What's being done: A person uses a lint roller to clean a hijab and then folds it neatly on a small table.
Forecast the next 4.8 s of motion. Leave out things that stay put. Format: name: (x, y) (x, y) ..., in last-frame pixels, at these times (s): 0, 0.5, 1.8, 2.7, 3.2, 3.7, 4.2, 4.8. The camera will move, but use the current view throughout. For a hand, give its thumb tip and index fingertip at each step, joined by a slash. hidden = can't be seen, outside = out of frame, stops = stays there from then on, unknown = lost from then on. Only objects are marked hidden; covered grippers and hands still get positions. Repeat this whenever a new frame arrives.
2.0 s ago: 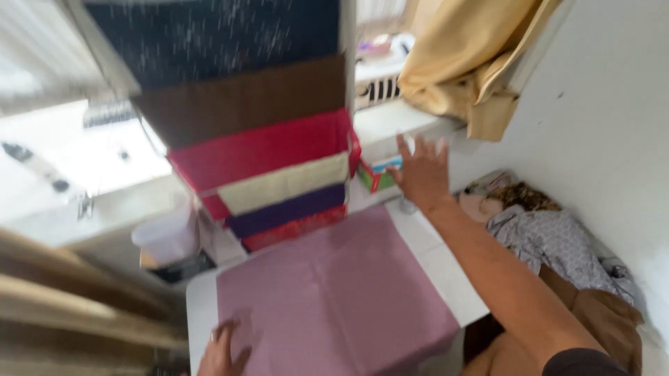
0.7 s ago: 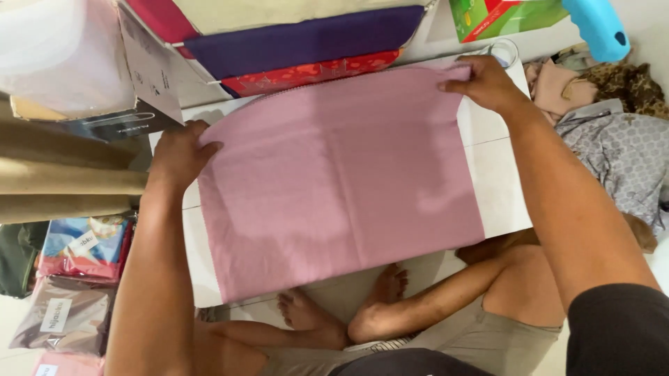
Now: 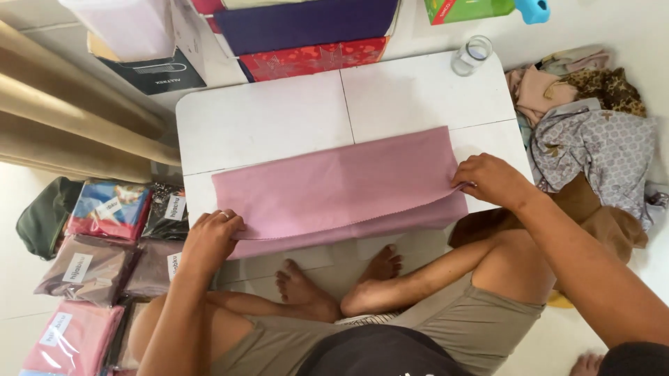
mauve pink hijab: (340, 192) (339, 195) (331, 166) (331, 158) (333, 164) stops
left hand: (238, 232)/(237, 233) (229, 234)/(237, 236) (279, 145)/(260, 115) (288, 205)/(270, 167) (288, 227)/(269, 188) (292, 224)/(279, 215) (283, 226)/(277, 216) (275, 232)/(274, 213)
right hand: (461, 189)/(456, 187) (458, 211)/(453, 209) (381, 127)/(388, 88) (400, 172)/(402, 131) (436, 185)/(442, 149) (462, 209)/(469, 204) (471, 206)/(471, 211) (462, 202)/(472, 200)

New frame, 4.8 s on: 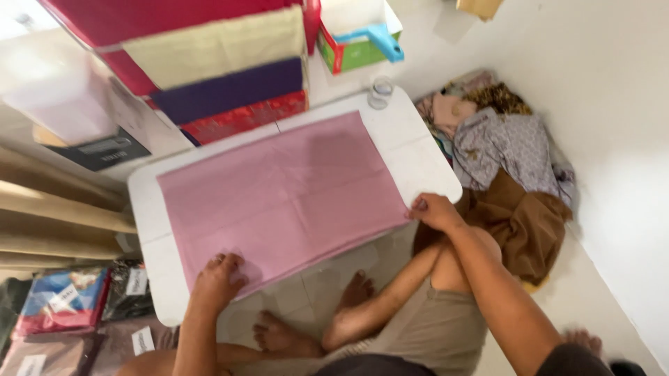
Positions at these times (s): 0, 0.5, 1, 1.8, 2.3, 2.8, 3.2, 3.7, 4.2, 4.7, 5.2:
blue-handled lint roller: (375, 35) (365, 39) (362, 100) (361, 148) (351, 121) (393, 200) (386, 187) (381, 189) (247, 232) (238, 236) (379, 191)
right hand: (405, 214)/(413, 210) (360, 53)/(390, 15) (376, 121)/(377, 100) (368, 153)/(367, 146) (361, 135)/(356, 118) (401, 216)/(399, 196) (395, 205)/(393, 189) (397, 189)/(381, 181) (253, 233)/(242, 229) (253, 235)/(238, 227) (400, 189)/(383, 180)

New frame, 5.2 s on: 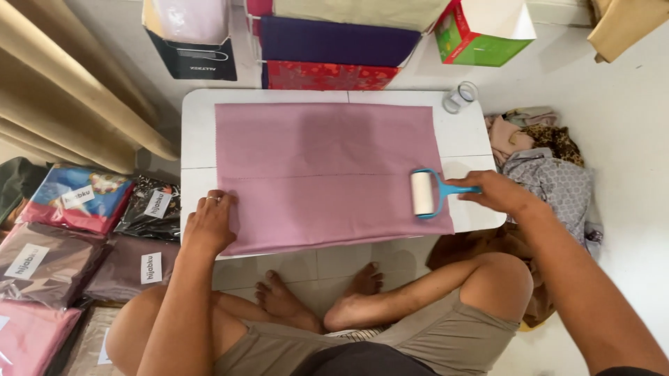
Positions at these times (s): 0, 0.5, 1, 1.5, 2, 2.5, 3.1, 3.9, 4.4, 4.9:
blue-handled lint roller: (432, 192) (391, 201) (236, 232) (334, 221) (458, 216) (389, 215) (431, 152) (342, 120) (223, 121) (350, 121)
left hand: (231, 237)/(233, 203) (224, 211)/(225, 191) (208, 216)/(213, 186) (238, 249)/(234, 205) (238, 248)/(235, 205) (230, 223)/(229, 204) (237, 209)/(243, 179) (246, 202)/(243, 178) (236, 199)/(235, 176) (238, 199)/(237, 177)
right hand: (459, 198)/(445, 183) (414, 202)/(399, 190) (264, 235)/(247, 221) (363, 226)/(347, 212) (484, 224)/(473, 208) (415, 223)/(403, 206) (439, 164)/(440, 149) (365, 116)/(349, 111) (251, 116)/(240, 117) (378, 124)/(361, 114)

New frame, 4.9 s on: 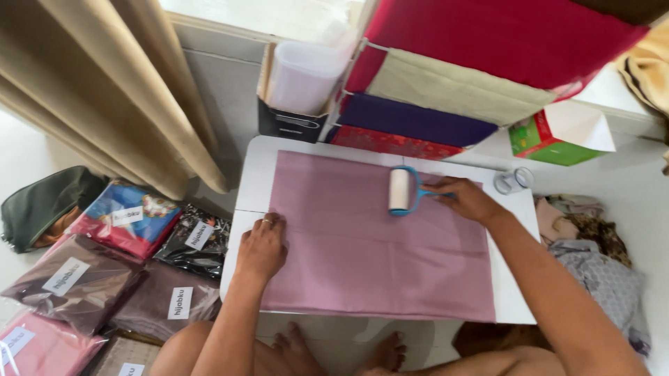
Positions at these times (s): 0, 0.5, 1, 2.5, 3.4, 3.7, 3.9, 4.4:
blue-handled lint roller: (407, 191) (478, 206) (331, 207) (449, 272) (286, 251) (371, 266) (449, 281) (443, 292)
left hand: (281, 248)/(283, 224) (282, 244)/(280, 224) (272, 233)/(272, 206) (280, 288)/(283, 236) (256, 276)/(261, 246) (266, 290)/(267, 257) (268, 292)/(268, 255) (260, 307)/(266, 251)
right hand: (434, 199)/(419, 187) (504, 208)/(491, 202) (351, 208)/(335, 204) (476, 282)/(461, 271) (311, 262)/(297, 251) (398, 277)/(382, 266) (474, 289)/(458, 277) (467, 293)/(447, 290)

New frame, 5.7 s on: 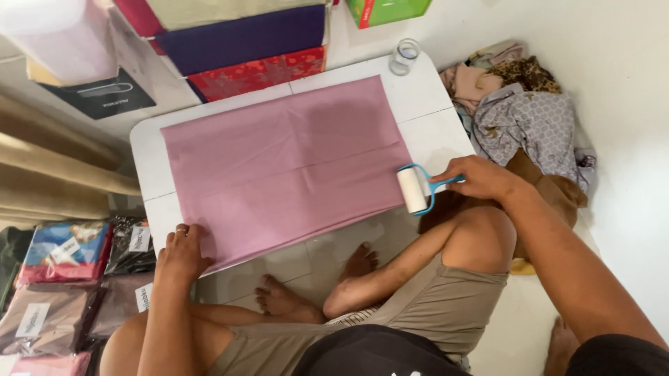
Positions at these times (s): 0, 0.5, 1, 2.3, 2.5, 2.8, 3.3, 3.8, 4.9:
mauve pink hijab: (291, 171) (291, 171) (291, 171) (302, 183) (299, 175) (298, 170) (293, 165) (292, 161) (297, 184)
blue-handled lint roller: (420, 188) (418, 63) outside stops
left hand: (212, 263)/(200, 237) (209, 247)/(199, 219) (233, 248)/(233, 224) (187, 235)/(191, 227) (180, 189)/(183, 181) (175, 166)/(182, 162) (176, 158)/(177, 157) (203, 175)/(181, 160) (253, 215)/(227, 181)
right hand: (446, 189)/(428, 183) (444, 102)/(439, 66) (397, 5)/outside (418, 169)/(412, 168) (403, 134)/(397, 132) (387, 119)/(384, 113) (386, 110)/(383, 104) (397, 155)/(407, 117) (341, 166)/(339, 128)

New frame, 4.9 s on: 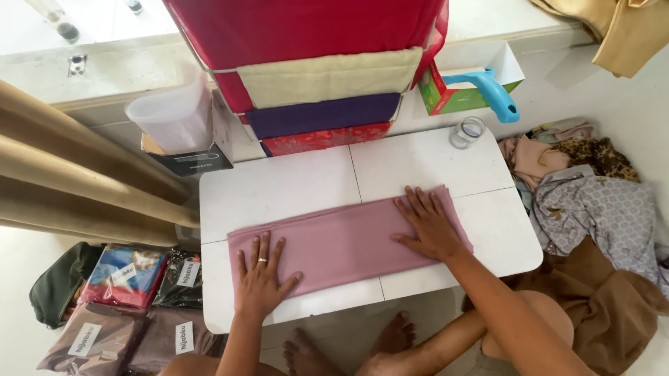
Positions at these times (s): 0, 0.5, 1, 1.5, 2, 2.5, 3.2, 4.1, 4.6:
blue-handled lint roller: (484, 84) (484, 84) (460, 84) (382, 200) (350, 230) (388, 221) (450, 203) (439, 201) (369, 239)
left hand: (300, 272)/(282, 236) (294, 272)/(265, 232) (277, 251)/(268, 225) (275, 258)/(270, 237) (268, 282)/(271, 239) (263, 288)/(267, 236) (260, 291)/(266, 237) (270, 281)/(268, 239) (278, 292)/(286, 247)
right hand: (393, 236)/(395, 197) (406, 224)/(411, 189) (460, 90)/(485, 53) (418, 203)/(409, 181) (377, 226)/(358, 216) (417, 214)/(395, 205) (476, 200)/(457, 190) (459, 201)/(455, 193) (397, 239)/(385, 232)

